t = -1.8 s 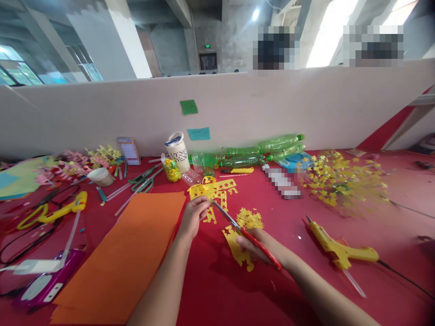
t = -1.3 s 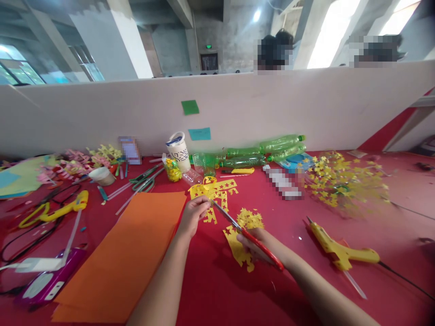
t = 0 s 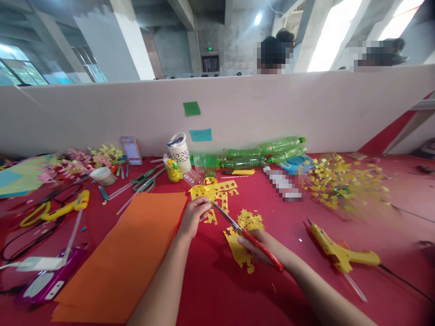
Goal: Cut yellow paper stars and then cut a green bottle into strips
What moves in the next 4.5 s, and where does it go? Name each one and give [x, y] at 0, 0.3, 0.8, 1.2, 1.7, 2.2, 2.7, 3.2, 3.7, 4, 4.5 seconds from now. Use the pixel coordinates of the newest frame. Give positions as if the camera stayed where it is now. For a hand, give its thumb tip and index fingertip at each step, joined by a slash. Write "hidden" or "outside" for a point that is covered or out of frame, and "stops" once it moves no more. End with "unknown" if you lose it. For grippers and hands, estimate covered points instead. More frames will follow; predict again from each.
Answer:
red-handled scissors: [245, 233] [245, 233] [244, 233] [244, 232] [263, 214] [261, 216] [261, 216] [260, 215] [249, 224] [255, 218] [255, 218]
yellow paper sheet with cut edges: [239, 249] [239, 249] [239, 249] [239, 249] [239, 249] [239, 249] [239, 249] [238, 252] [237, 234] [241, 227] [242, 226]
left hand: [211, 204]/[209, 209] [213, 203]/[212, 207] [214, 203]/[213, 207] [213, 203]/[213, 207] [235, 218]/[235, 225] [235, 221]/[240, 221] [239, 227]/[235, 224] [229, 235]/[231, 230] [229, 217]/[225, 211] [232, 216]/[235, 213] [241, 226]/[243, 222]
right hand: [235, 240]/[249, 252] [235, 238]/[249, 251] [234, 234]/[247, 252] [232, 234]/[247, 251] [253, 210]/[256, 228] [249, 214]/[255, 229] [249, 215]/[255, 228] [248, 216]/[255, 228] [241, 234]/[251, 238] [246, 229]/[254, 233] [247, 226]/[252, 231]

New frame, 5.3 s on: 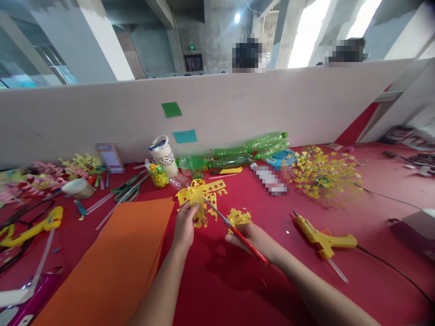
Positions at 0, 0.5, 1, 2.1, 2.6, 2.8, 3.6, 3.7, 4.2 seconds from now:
left hand: [200, 204]/[199, 204] [200, 206]/[200, 207] [200, 205]/[201, 205] [198, 204]/[201, 213] [199, 204]/[201, 215] [199, 204]/[201, 215] [195, 203]/[199, 206] [184, 201]/[189, 197] [199, 204]/[198, 203]
right hand: [225, 241]/[245, 243] [225, 236]/[239, 247] [229, 227]/[235, 250] [222, 237]/[235, 255] [221, 235]/[235, 252] [221, 234]/[236, 251] [223, 233]/[239, 248] [224, 233]/[240, 246] [225, 237]/[242, 243]

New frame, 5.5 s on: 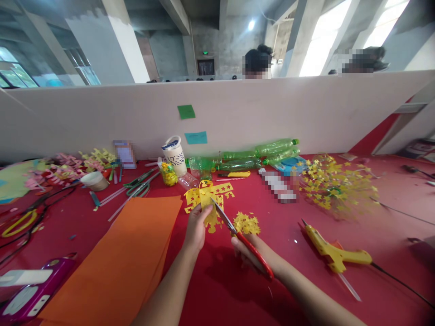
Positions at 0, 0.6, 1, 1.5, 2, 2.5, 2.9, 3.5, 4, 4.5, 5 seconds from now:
yellow paper sheet with cut edges: [208, 207] [208, 208] [208, 209] [208, 209] [206, 206] [206, 206] [200, 199] stops
left hand: [213, 206]/[212, 200] [214, 205]/[212, 202] [213, 205]/[212, 202] [212, 205]/[211, 202] [206, 203]/[206, 203] [221, 213]/[223, 222] [205, 203]/[208, 214] stops

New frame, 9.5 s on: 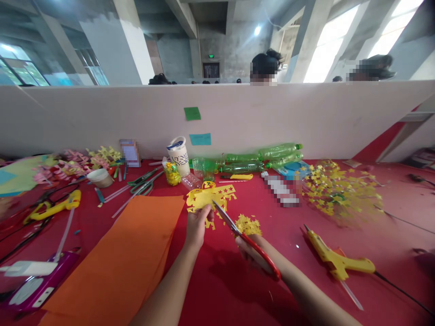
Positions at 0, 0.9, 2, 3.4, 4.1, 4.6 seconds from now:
yellow paper sheet with cut edges: [203, 199] [210, 194] [213, 197] [212, 197] [212, 197] [204, 196]

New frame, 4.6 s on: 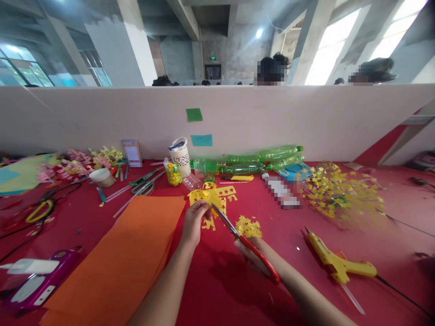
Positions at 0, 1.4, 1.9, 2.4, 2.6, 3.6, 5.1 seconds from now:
left hand: [208, 205]/[208, 208] [208, 205]/[208, 214] [209, 206]/[208, 215] [208, 206]/[207, 216] [208, 206]/[207, 215] [206, 205]/[207, 210] [213, 208]/[213, 219]

